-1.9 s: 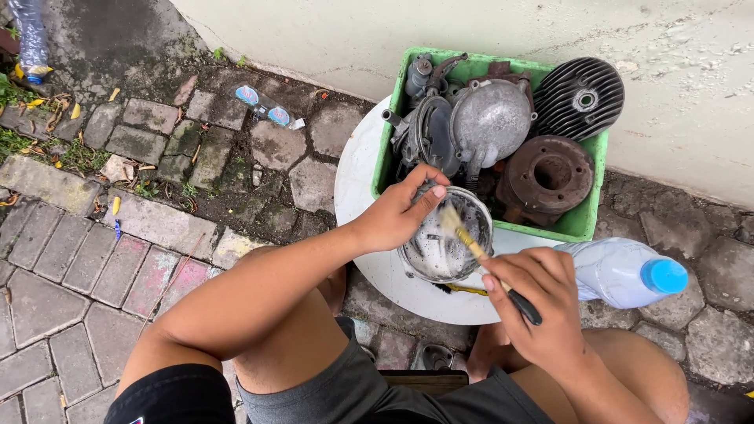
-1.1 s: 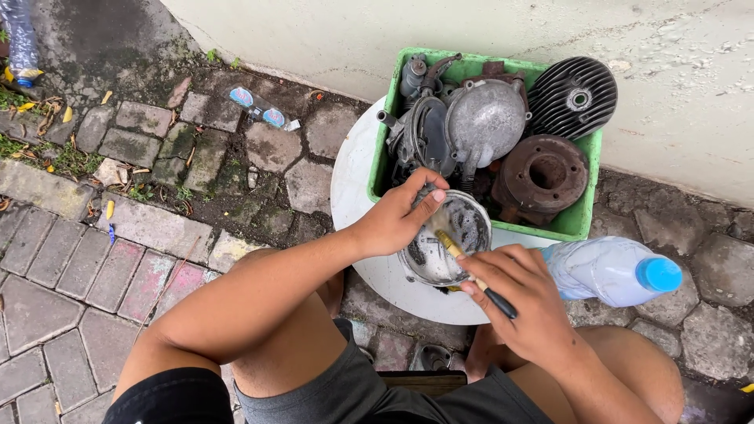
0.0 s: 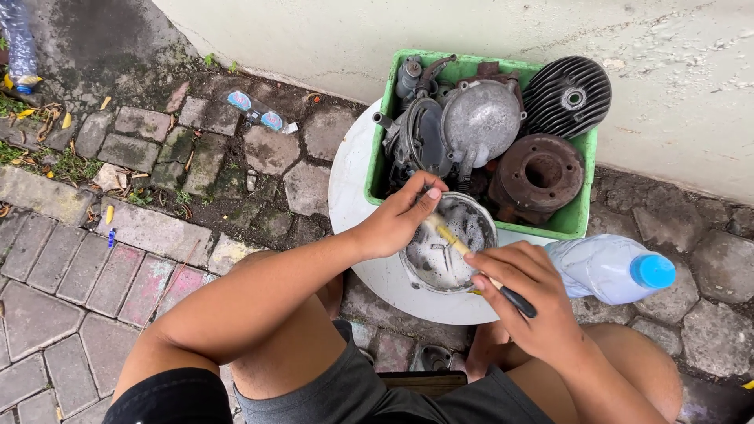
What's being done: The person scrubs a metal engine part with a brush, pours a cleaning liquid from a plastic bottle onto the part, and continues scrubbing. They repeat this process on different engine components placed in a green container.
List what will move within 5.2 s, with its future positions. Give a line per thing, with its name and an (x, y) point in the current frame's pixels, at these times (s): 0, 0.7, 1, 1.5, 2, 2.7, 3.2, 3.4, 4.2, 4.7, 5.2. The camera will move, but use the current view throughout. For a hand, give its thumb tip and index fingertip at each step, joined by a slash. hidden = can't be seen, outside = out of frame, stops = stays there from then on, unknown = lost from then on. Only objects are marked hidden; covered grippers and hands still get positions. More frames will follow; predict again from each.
round silver metal engine cover: (449, 241) (440, 220) (442, 228) (446, 228) (447, 234) (446, 235) (452, 249) (452, 245) (447, 230) (446, 235) (448, 238)
paintbrush with black-tipped wooden handle: (478, 264) (480, 274) (467, 282) (485, 272) (475, 258) (467, 285) (495, 259) (486, 267) (488, 265) (488, 271) (495, 264)
left hand: (437, 192)/(446, 195) (429, 181)/(432, 175) (434, 187)/(435, 182) (434, 187)/(434, 182) (436, 190)/(438, 189) (440, 192)/(441, 189) (446, 200)/(448, 203) (442, 198)/(445, 201) (433, 185)/(437, 183) (438, 192)/(439, 189) (439, 194)/(443, 194)
right hand: (477, 283)/(466, 260) (477, 280)/(469, 279) (466, 286)/(454, 284) (477, 276)/(478, 279) (469, 271)/(465, 253) (468, 293)/(453, 283) (488, 265)/(483, 252) (482, 278)/(474, 269) (485, 272)/(478, 264) (483, 274)/(484, 280) (494, 265)/(488, 266)

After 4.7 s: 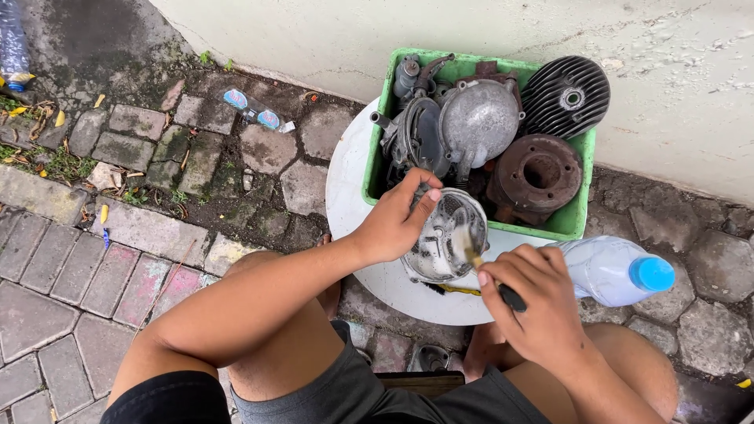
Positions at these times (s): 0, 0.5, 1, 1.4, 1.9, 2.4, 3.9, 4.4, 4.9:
paintbrush with black-tipped wooden handle: (487, 272) (494, 265) (493, 269) (475, 290) (481, 265) (483, 271) (493, 269) (479, 280) (473, 284)
right hand: (482, 275)/(483, 280) (493, 266)/(487, 266) (494, 268)/(485, 270) (471, 291)/(467, 295) (478, 273)/(469, 265) (478, 281)/(469, 273) (487, 273)/(488, 276) (477, 288)/(468, 284) (475, 291)/(463, 287)

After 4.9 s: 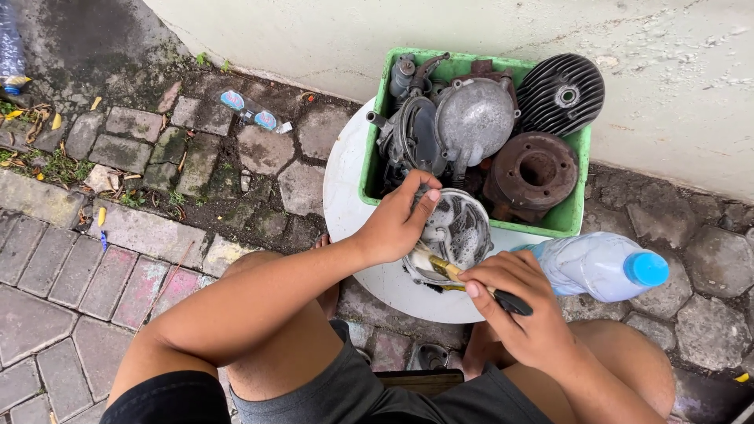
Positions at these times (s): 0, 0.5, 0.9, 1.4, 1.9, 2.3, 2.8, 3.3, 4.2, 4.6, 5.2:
round silver metal engine cover: (447, 238) (446, 240) (446, 241) (447, 245) (449, 242) (454, 240) (451, 242) (445, 233) (444, 233) (435, 213) (465, 218)
paintbrush with black-tipped wooden handle: (470, 280) (472, 278) (485, 262) (489, 264) (472, 268) (463, 279) (492, 283) (480, 283) (472, 260) (553, 237) (532, 195)
left hand: (435, 192)/(438, 191) (439, 197)/(440, 194) (436, 195)/(437, 198) (438, 197)/(441, 201) (441, 196)/(445, 199) (434, 189)/(443, 192) (442, 200)/(442, 195) (437, 191)/(434, 185) (435, 195)/(434, 186) (413, 168)/(417, 161) (414, 182)/(388, 185)
right hand: (471, 288)/(460, 283) (470, 280)/(467, 285) (472, 268)/(476, 253) (480, 269)/(478, 259) (464, 283)/(460, 262) (464, 296)/(448, 273) (489, 282)/(481, 284) (474, 286)/(468, 290) (470, 272)/(462, 259) (545, 285)/(539, 253) (515, 221)/(519, 217)

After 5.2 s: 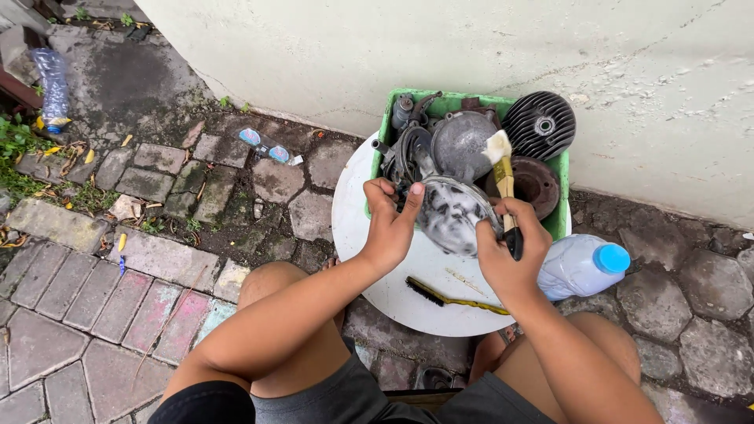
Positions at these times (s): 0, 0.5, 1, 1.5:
round silver metal engine cover: (454, 216) (439, 204) (415, 254) (409, 246)
paintbrush with black-tipped wooden handle: (507, 194) (472, 214) (455, 287) (458, 237)
left hand: (411, 187)/(390, 192) (416, 200)/(430, 195) (377, 244)/(400, 239) (376, 238)/(400, 233)
right hand: (495, 217)/(497, 212) (456, 237)/(458, 246) (471, 281)/(446, 279) (464, 231)/(452, 237)

